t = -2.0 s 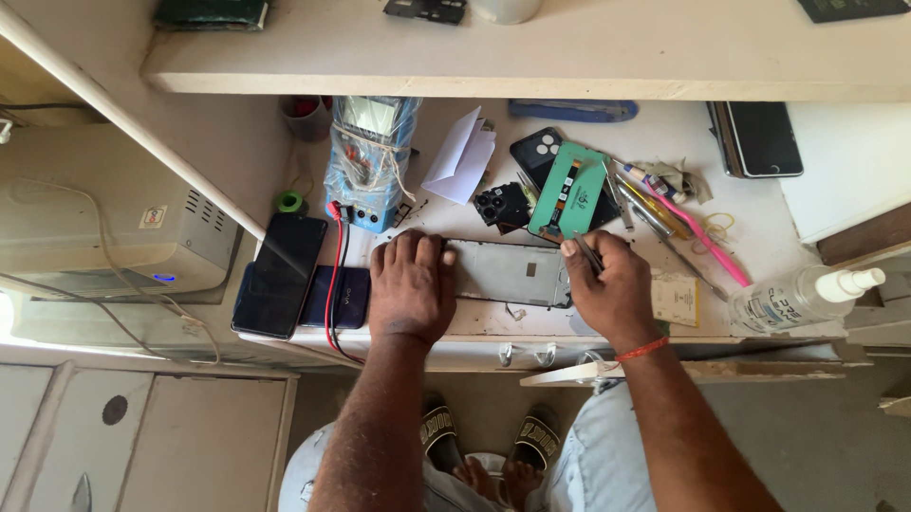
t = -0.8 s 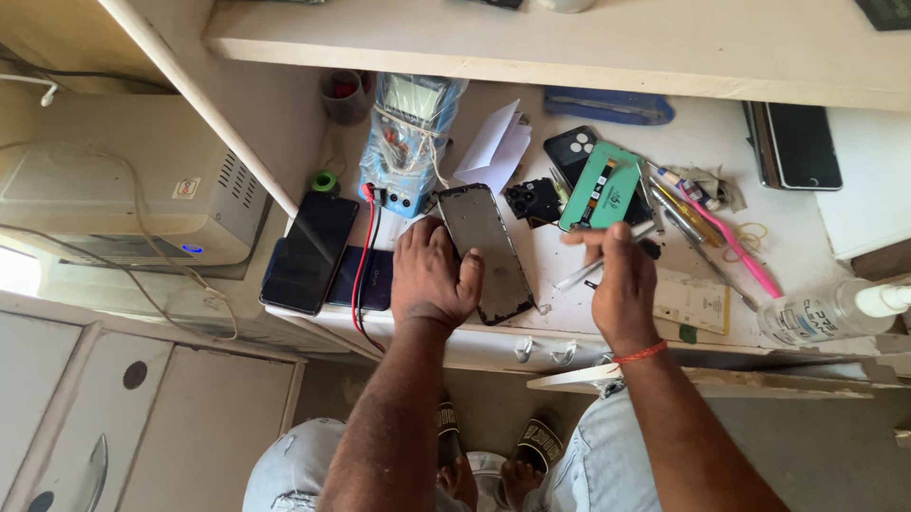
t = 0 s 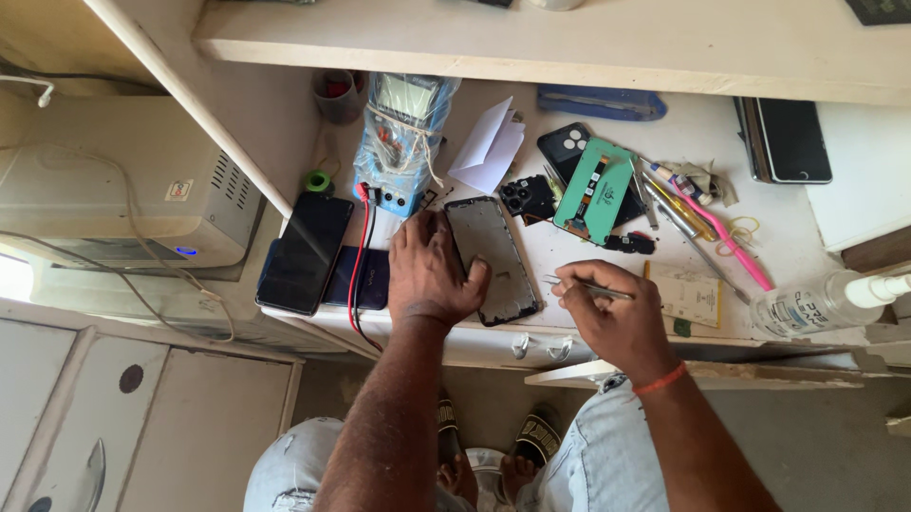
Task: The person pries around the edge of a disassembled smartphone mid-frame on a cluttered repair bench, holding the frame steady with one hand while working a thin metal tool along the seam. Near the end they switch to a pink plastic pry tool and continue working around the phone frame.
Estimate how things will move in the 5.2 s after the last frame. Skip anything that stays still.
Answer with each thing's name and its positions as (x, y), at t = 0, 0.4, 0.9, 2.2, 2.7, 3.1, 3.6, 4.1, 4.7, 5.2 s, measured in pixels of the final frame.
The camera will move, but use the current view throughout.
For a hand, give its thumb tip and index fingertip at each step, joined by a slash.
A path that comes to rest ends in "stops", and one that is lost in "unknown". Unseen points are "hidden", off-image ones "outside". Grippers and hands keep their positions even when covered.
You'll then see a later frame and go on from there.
thin metal scalpel tool: (589, 287) (591, 332) (574, 339) (563, 328) (557, 315) (547, 301) (553, 306) (552, 303) (546, 295) (554, 276)
left hand: (481, 262)/(440, 215) (488, 274)/(474, 210) (507, 284)/(484, 230) stops
right hand: (566, 284)/(558, 278) (564, 320)/(574, 314) (556, 330)/(560, 319) (544, 312)/(547, 304) (538, 299)/(543, 290) (531, 289)/(534, 278) (534, 291)/(539, 281) (531, 290)/(535, 278) (527, 281)/(532, 275) (531, 262)/(539, 251)

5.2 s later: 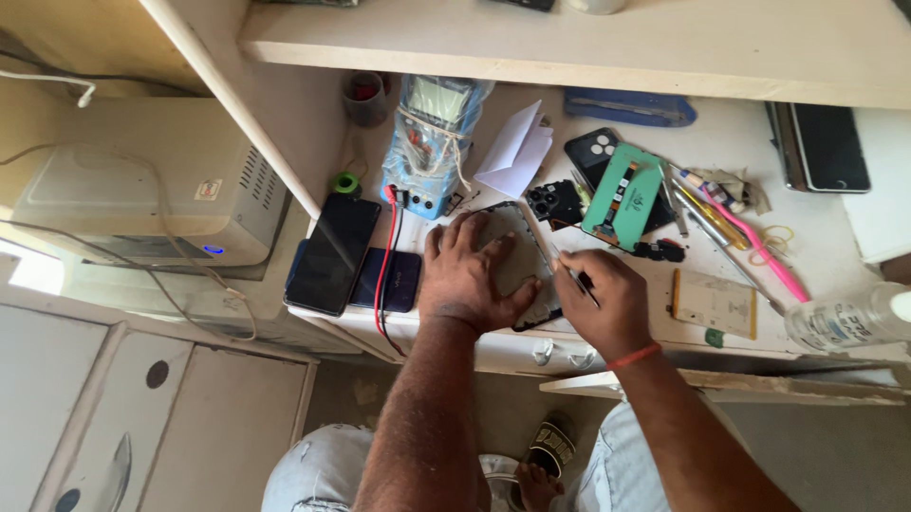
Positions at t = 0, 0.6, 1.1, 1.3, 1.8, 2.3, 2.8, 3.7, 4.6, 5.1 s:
thin metal scalpel tool: (579, 282) (568, 290) (562, 274) (565, 282) (563, 275) (556, 259) (547, 237) (591, 313) (584, 319) (582, 313)
right hand: (556, 267)/(564, 257) (549, 277)/(554, 269) (542, 260)/(549, 256) (545, 269)/(551, 263) (543, 259)/(552, 259) (538, 249)/(545, 247) (528, 226)/(539, 222) (570, 300)/(578, 285) (564, 302)/(568, 294) (562, 299)/(565, 288)

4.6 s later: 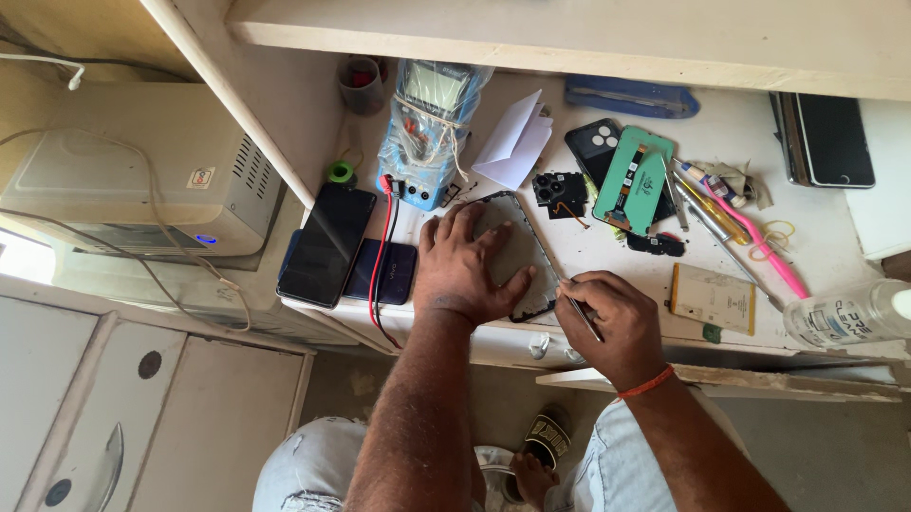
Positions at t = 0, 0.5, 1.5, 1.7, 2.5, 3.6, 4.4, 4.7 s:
thin metal scalpel tool: (581, 313) (579, 307) (576, 305) (573, 299) (566, 286) (559, 270) (544, 241) (540, 229)
right hand: (561, 296)/(565, 288) (560, 293)/(562, 282) (556, 290)/(561, 283) (554, 284)/(558, 277) (550, 274)/(552, 263) (541, 255)/(545, 250) (527, 226)/(532, 223) (522, 216)/(528, 213)

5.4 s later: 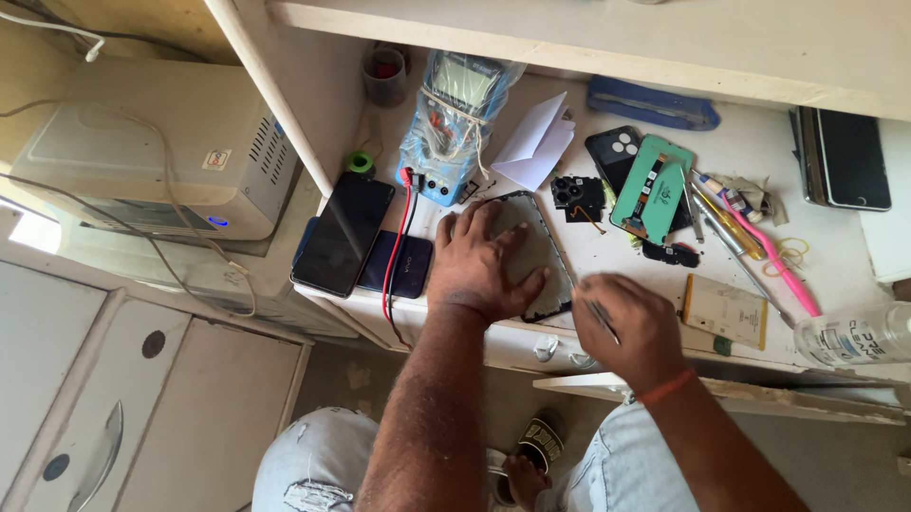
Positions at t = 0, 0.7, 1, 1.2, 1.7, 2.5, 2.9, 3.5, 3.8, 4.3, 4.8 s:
thin metal scalpel tool: (599, 316) (600, 312) (646, 365) (632, 312) (587, 288) (533, 192) (546, 195) (535, 166) (549, 186) (564, 209) (551, 186)
right hand: (578, 295)/(584, 294) (578, 296)/(586, 295) (611, 327)/(612, 318) (611, 269)/(604, 266) (568, 276)/(574, 279) (531, 197)/(540, 194) (538, 220)/(553, 207) (522, 193)/(539, 181) (537, 216)/(559, 203) (549, 222)/(568, 221) (533, 219)/(556, 210)

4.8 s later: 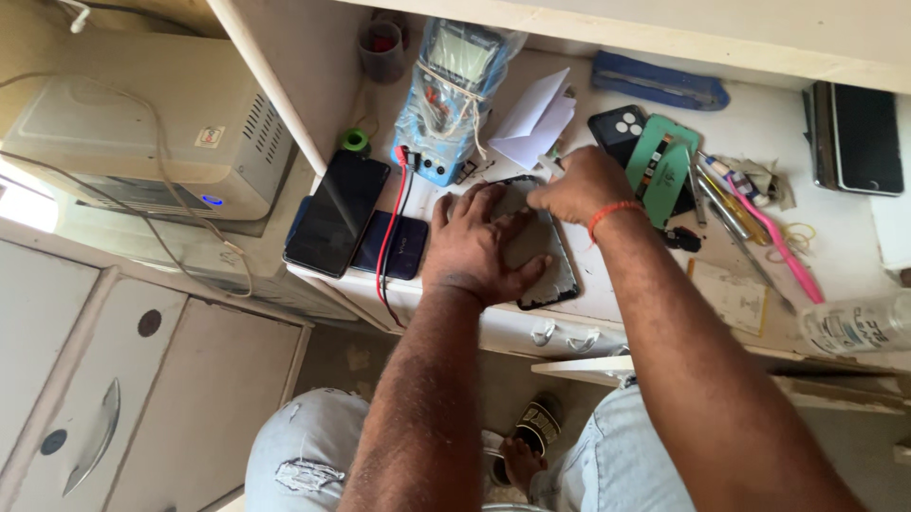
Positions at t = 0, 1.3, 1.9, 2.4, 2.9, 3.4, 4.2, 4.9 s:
grey smartphone mid-frame: (525, 242) (535, 219) (558, 214) (549, 223) (542, 219) (561, 212) (553, 274) (534, 247)
thin metal scalpel tool: (552, 168) (604, 241) (663, 221) (657, 213) (633, 207) (684, 222) (665, 227) (649, 230)
left hand: (543, 267)/(525, 215) (497, 243)/(477, 162) (509, 220)/(474, 199) (496, 213)/(472, 215) (481, 206)/(465, 218) (490, 213)/(472, 232) (520, 242)/(485, 243) (488, 224)/(479, 223)
right hand: (533, 202)/(558, 193) (573, 247)/(592, 230) (626, 206)/(634, 193) (620, 204)/(620, 193) (611, 217)/(613, 208) (635, 199)/(641, 196) (582, 200)/(570, 194) (723, 187)/(646, 182)

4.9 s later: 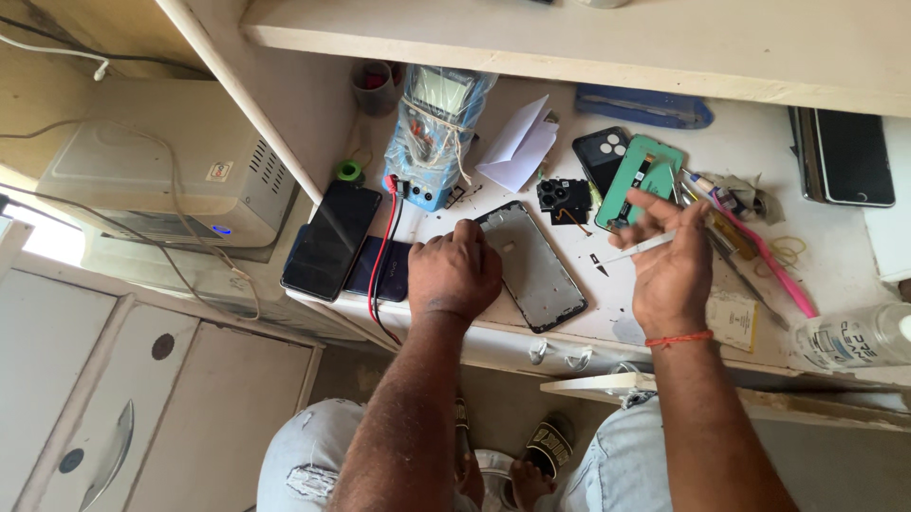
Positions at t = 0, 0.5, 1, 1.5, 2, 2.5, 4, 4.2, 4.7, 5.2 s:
grey smartphone mid-frame: (528, 266) (521, 265) (516, 249) stops
thin metal scalpel tool: (641, 247) (635, 259) (627, 289) (621, 301) (613, 307) (610, 312) (607, 309) (610, 312) (606, 306) (609, 283)
left hand: (482, 245)/(474, 244) (523, 276)/(501, 229) (522, 262)/(490, 222) stops
right hand: (710, 203)/(636, 200) (625, 241)/(614, 242) (596, 290)/(607, 285) (590, 291)/(605, 288) (586, 295)/(601, 292) (582, 296)/(596, 294) (580, 295)/(592, 291) (582, 299)/(593, 294) (578, 295)/(589, 289) (578, 262)/(579, 246)

